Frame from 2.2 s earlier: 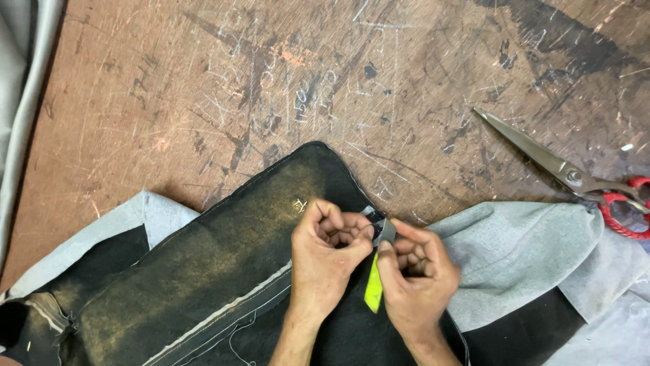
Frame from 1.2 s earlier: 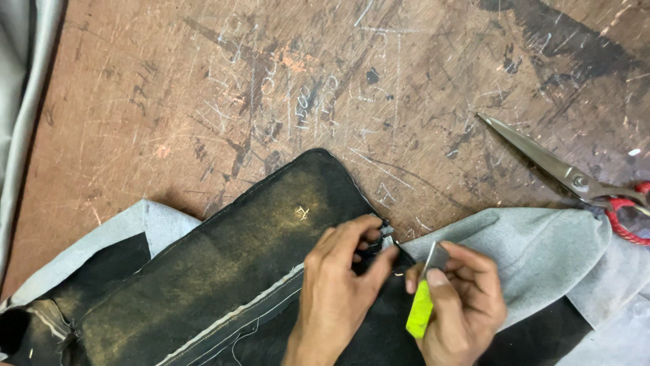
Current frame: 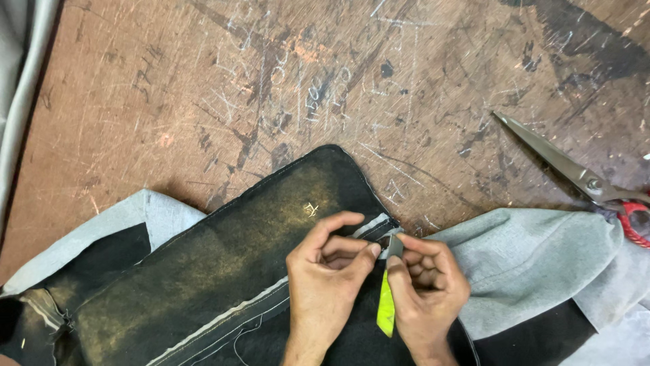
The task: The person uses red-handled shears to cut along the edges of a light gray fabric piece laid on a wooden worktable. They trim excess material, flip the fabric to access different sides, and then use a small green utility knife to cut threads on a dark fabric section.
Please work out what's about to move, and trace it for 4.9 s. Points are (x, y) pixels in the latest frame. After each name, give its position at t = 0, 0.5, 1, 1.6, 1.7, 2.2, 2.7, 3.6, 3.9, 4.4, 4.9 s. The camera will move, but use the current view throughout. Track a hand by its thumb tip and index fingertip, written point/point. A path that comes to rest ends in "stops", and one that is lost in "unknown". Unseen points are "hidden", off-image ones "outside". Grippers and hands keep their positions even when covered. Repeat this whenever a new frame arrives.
small green utility knife: (389, 289) (385, 288) (402, 304) (385, 297) (384, 296) (381, 296) (383, 293) (419, 300) (418, 300) (400, 291) (394, 283)
left hand: (376, 249)/(363, 216) (376, 253)/(360, 222) (373, 251)/(360, 230) (373, 254)/(352, 225) (374, 256)/(352, 225) (361, 251)/(340, 224) (345, 249)/(326, 225) (394, 239)/(401, 214) (394, 233)/(388, 213) (383, 230)/(382, 214) (382, 235)/(382, 221)
right hand: (394, 258)/(403, 237) (390, 259)/(397, 240) (408, 280)/(416, 254) (388, 268)/(398, 250) (386, 267)/(397, 249) (383, 271)/(395, 251) (386, 267)/(399, 246) (432, 278)/(438, 252) (429, 275)/(433, 251) (407, 269)/(420, 246) (408, 256)/(420, 237)

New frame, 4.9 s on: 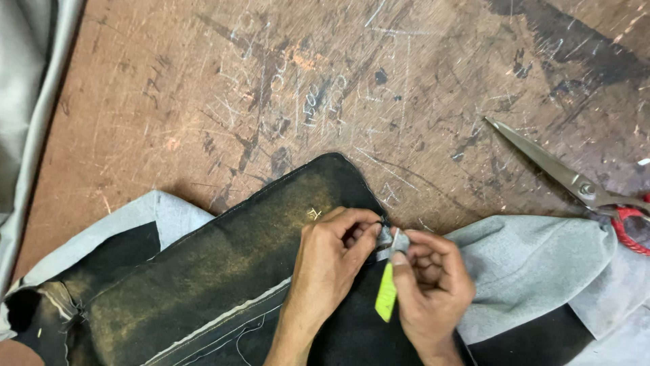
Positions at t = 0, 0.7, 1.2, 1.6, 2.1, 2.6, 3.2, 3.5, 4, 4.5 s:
small green utility knife: (390, 279) (393, 288) (383, 278) (392, 283) (388, 283) (392, 280) (398, 268) (398, 260) (398, 257) (400, 254)
right hand: (403, 252)/(414, 233) (403, 260)/(419, 240) (395, 279)/(399, 260) (398, 260)/(413, 239) (393, 257)/(403, 236) (395, 253)/(404, 231) (398, 248)/(404, 219) (395, 238)/(395, 209) (396, 232)/(395, 205) (400, 232)/(403, 207)

